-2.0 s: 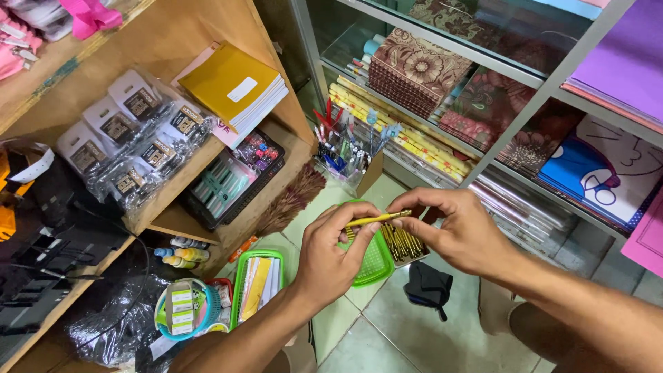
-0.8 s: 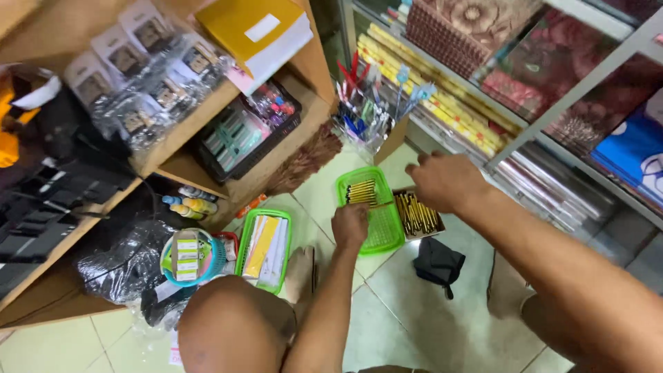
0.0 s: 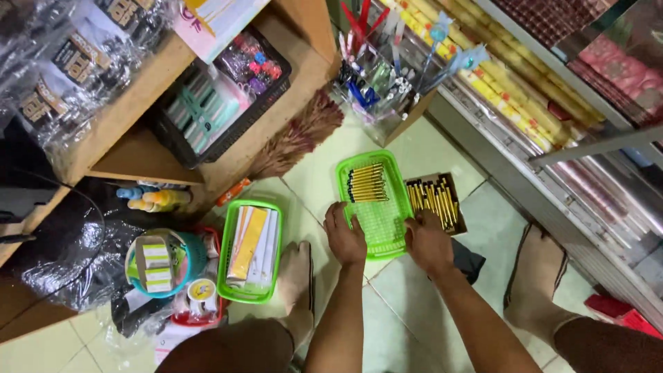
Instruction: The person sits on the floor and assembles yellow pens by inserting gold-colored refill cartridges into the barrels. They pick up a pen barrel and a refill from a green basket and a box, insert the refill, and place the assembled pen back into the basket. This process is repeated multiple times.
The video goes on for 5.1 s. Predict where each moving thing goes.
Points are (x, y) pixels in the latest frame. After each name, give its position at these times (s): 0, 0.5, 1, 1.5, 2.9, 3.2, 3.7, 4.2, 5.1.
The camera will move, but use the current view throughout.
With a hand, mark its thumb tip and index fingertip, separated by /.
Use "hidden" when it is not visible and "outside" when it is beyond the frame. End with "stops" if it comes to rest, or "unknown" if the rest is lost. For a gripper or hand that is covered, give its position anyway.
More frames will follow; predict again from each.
yellow pen barrel: hidden hidden hidden (512, 140) (513, 320) (546, 326) (542, 327) (537, 326) (541, 372)
gold pen cap: hidden hidden hidden hidden (546, 320) (538, 288) (535, 289) (535, 283) (658, 237)
left hand: (354, 218)/(344, 202) (359, 224)/(352, 212) (356, 193)/(351, 188) (531, 182)/(543, 129) outside/(555, 366) outside outside outside outside/(543, 342)
right hand: (409, 233)/(406, 222) (420, 211)/(426, 205) (452, 174)/(456, 171) (536, 197)/(533, 192) (554, 293)/(548, 321) (576, 290)/(541, 321) (566, 290)/(544, 322) (571, 284)/(552, 318) outside/(646, 277)

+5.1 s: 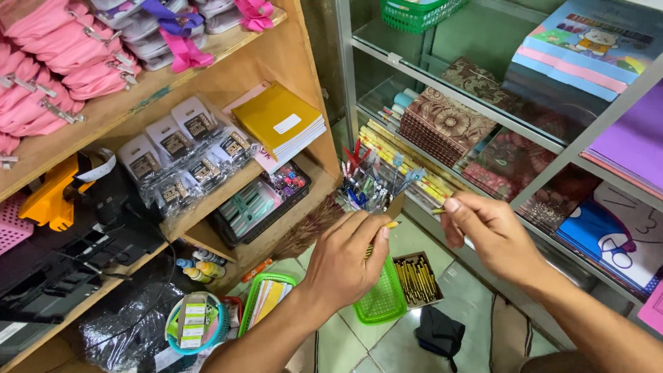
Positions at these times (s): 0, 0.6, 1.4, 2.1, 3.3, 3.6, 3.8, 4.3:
yellow pen barrel: (385, 228) (384, 233) (389, 233) (385, 238) (399, 236) (396, 230) (396, 220) (399, 221)
gold pen cap: (439, 211) (424, 219) (416, 226) (413, 233) (413, 235) (414, 230) (422, 218) hidden
left hand: (386, 231)/(387, 221) (393, 236)/(389, 223) (397, 238)/(394, 225) (402, 249)/(402, 228) (395, 246)/(400, 232) (399, 243)/(400, 219) (385, 229)/(388, 212) (385, 231)/(390, 213)
right hand: (452, 205)/(446, 231) (435, 215)/(431, 238) (427, 222)/(423, 244) (420, 235)/(414, 243) (419, 232)/(430, 254) (421, 228)/(429, 253) (432, 220)/(427, 228) (427, 218)/(430, 240)

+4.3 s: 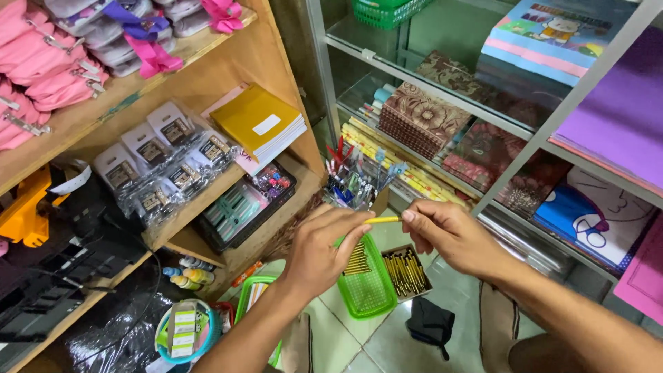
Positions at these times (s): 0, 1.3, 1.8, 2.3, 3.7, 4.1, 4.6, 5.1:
yellow pen barrel: (381, 220) (346, 269) hidden hidden hidden hidden hidden hidden
yellow pen barrel: hidden hidden hidden hidden (398, 248) (377, 262) (374, 271) (382, 263)
gold pen cap: hidden hidden hidden hidden (389, 231) (391, 251) (388, 269) (394, 261)
left hand: (367, 230)/(370, 212) (336, 269)/(337, 268) (349, 268)/(343, 260) (385, 272)/(371, 265) (399, 248)/(409, 238) (386, 260)/(393, 246) (375, 281)/(372, 266) (381, 273)/(380, 258)
right hand: (408, 215)/(413, 237) (424, 255)/(425, 242) (437, 255)/(440, 245) (463, 256)/(466, 244) (399, 260)/(402, 258) (420, 243)/(411, 218) (391, 275)/(391, 268) (396, 271)/(390, 260)

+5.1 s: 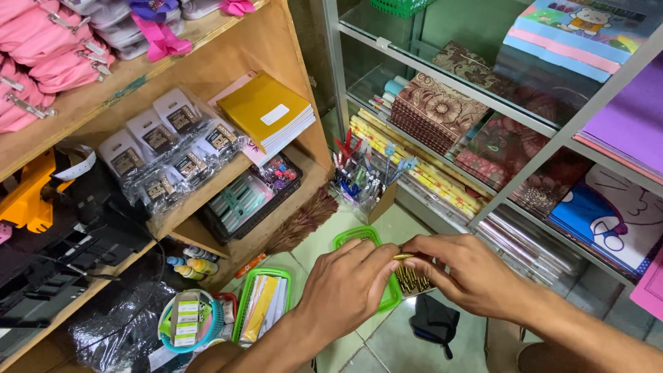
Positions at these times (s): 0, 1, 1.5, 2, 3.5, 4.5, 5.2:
yellow pen barrel: (394, 258) (391, 255) (397, 256) (378, 240) (384, 247) (391, 238) (391, 235)
gold pen cap: (406, 256) (408, 252) (414, 253) (438, 229) (405, 288) stops
left hand: (393, 268)/(392, 252) (398, 263)/(393, 251) (406, 264)/(399, 254) (377, 247)/(379, 237) (385, 241)/(387, 239) (387, 242)/(395, 231) (388, 243)/(391, 228)
right hand: (408, 267)/(402, 255) (416, 261)/(410, 248) (426, 262)/(424, 249) (448, 238)/(446, 224) (415, 287)/(409, 283) stops

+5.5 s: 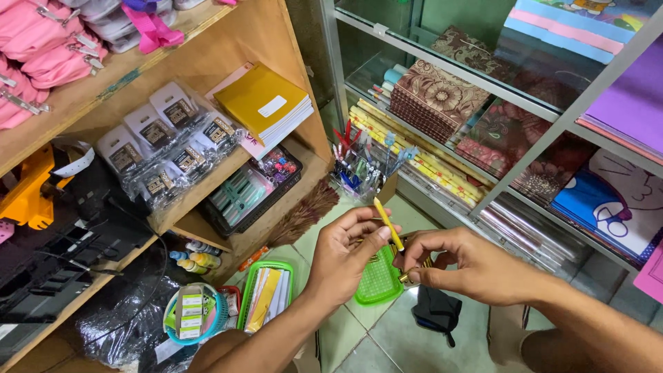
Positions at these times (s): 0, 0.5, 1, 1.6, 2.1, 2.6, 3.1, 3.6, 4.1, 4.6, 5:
yellow pen barrel: (388, 224) (387, 222) (386, 224) (388, 221) (386, 220) (373, 212) (371, 211) (385, 207) (390, 219) (365, 207) (366, 210)
gold pen cap: (405, 278) (404, 275) (405, 273) (405, 269) (401, 266) (401, 268) (410, 241) (426, 226) (430, 220) (412, 242) (400, 263)
left hand: (387, 232)/(389, 216) (380, 225)/(386, 210) (381, 225)/(385, 217) (385, 230)/(387, 219) (384, 227)/(389, 220) (378, 221)/(385, 212) (373, 220)/(381, 209) (383, 230)/(385, 217) (391, 241)/(386, 224) (366, 215)/(371, 206) (369, 215)/(373, 208)
right hand: (412, 278)/(407, 277) (409, 275)/(406, 278) (411, 273)/(407, 274) (414, 271)/(409, 272) (411, 269)/(404, 268) (409, 269)/(406, 271) (418, 253)/(416, 238) (432, 242)/(429, 225) (437, 232)/(437, 216) (420, 254)/(417, 237) (410, 278)/(398, 259)

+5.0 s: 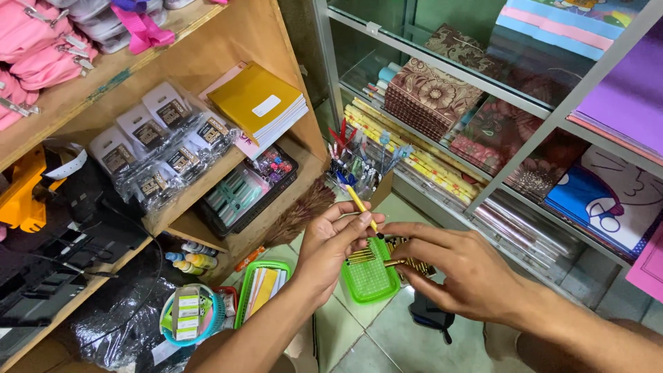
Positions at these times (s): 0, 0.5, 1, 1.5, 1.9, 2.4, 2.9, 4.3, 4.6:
yellow pen barrel: (363, 210) (357, 207) (363, 211) (369, 218) (379, 221) (387, 225) (378, 233) (373, 245) (372, 245)
gold pen cap: (396, 262) (401, 255) (396, 266) (437, 203) (430, 208) (422, 216) (415, 224) (403, 241) (403, 242)
left hand: (365, 216)/(370, 209) (356, 213)/(368, 201) (361, 217)/(366, 197) (352, 215)/(372, 213) (360, 219)/(380, 218) (367, 223)/(387, 222) (381, 232)/(389, 226) (391, 252)/(393, 233) (391, 252)/(392, 237)
right hand: (406, 277)/(394, 259) (415, 270)/(401, 253) (404, 280)/(397, 265) (445, 211)/(444, 197) (435, 219)/(432, 205) (434, 225)/(423, 215) (426, 231)/(417, 225) (408, 248)/(400, 242) (407, 251)/(398, 237)

